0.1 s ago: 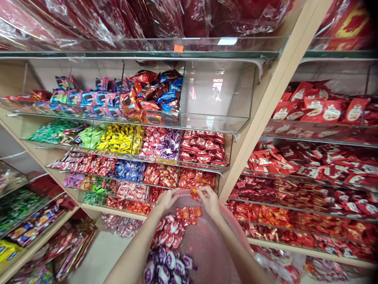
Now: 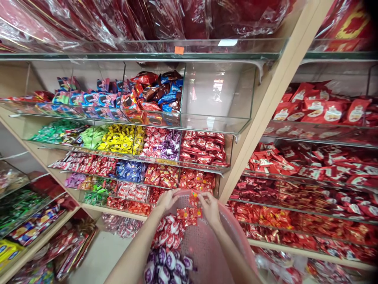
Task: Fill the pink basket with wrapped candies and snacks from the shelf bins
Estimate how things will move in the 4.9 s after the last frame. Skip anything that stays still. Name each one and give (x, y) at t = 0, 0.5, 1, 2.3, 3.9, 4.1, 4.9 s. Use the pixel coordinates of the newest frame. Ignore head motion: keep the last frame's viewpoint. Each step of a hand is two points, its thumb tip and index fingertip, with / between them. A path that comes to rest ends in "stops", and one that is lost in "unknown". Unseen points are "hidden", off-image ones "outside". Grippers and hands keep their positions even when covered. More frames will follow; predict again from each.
red-orange wrapped candy: (194, 197) (195, 209) hidden hidden hidden hidden hidden
red-orange wrapped candies: hidden hidden hidden (205, 180) (190, 237) (190, 238) (203, 232)
right hand: (199, 195)/(199, 198) (201, 209)/(203, 212) (202, 211)/(205, 215) (206, 179)/(203, 181) (196, 245)/(187, 235) (200, 240)/(190, 229) (211, 233)/(204, 227)

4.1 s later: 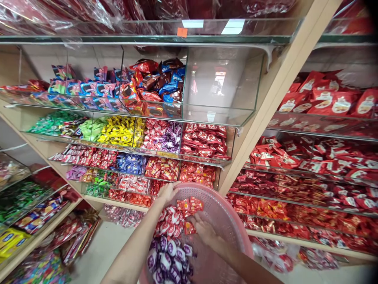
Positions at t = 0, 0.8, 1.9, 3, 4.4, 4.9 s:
pink plastic basket: (197, 238) (197, 235) (196, 228) (198, 234) (198, 233) (197, 229)
red-orange wrapped candies: (190, 228) (203, 223) hidden hidden hidden hidden
right hand: (200, 230)/(190, 220) (210, 224)/(204, 219) (196, 175)/(197, 180) (211, 218)/(214, 222) (197, 188)/(195, 188) (186, 179)/(186, 182)

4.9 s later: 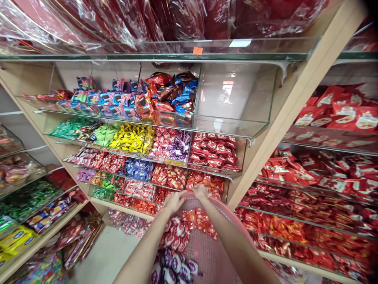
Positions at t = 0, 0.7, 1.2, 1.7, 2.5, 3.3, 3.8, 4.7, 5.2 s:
pink plastic basket: (204, 245) (205, 253) (204, 251) (205, 250) (204, 244) (204, 253) (204, 253) (204, 245) (203, 246)
red-orange wrapped candies: (200, 188) (204, 232) (199, 239) hidden hidden hidden hidden hidden hidden
right hand: (193, 188)/(193, 191) (208, 226)/(212, 231) (203, 233)/(206, 236) (209, 203)/(208, 209) (203, 187)/(203, 186) (212, 224)/(211, 227) (197, 232)/(194, 230) (197, 188)/(198, 193) (198, 189)/(197, 187)

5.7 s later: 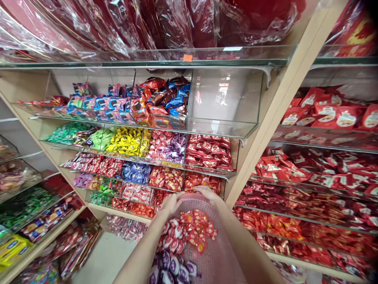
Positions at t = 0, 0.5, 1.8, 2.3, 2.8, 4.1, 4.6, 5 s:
red-orange wrapped candy: hidden hidden hidden hidden hidden hidden (203, 188) (200, 199)
right hand: (194, 188)/(194, 190) (199, 186)/(199, 187) (203, 247)/(205, 238) unknown

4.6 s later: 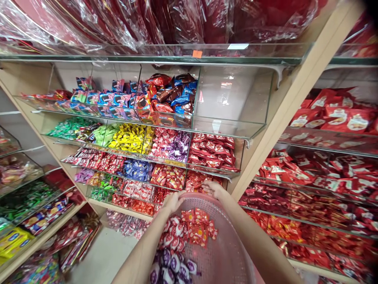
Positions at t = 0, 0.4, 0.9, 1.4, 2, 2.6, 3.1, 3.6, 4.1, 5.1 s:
red-orange wrapped candy: (205, 187) (201, 198) (204, 221) hidden hidden hidden hidden hidden hidden hidden
right hand: (203, 181)/(202, 183) (206, 200)/(206, 199) (208, 218)/(208, 218) (209, 225)/(204, 223) (188, 232)/(183, 228) (191, 232)/(190, 231) (195, 212)/(194, 214) (201, 184)/(199, 180) (198, 181)/(198, 184) (205, 214)/(199, 214)

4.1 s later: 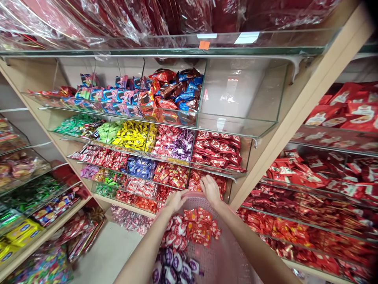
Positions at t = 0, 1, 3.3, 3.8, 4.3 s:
right hand: (202, 181)/(201, 184) (208, 214)/(201, 214) unknown

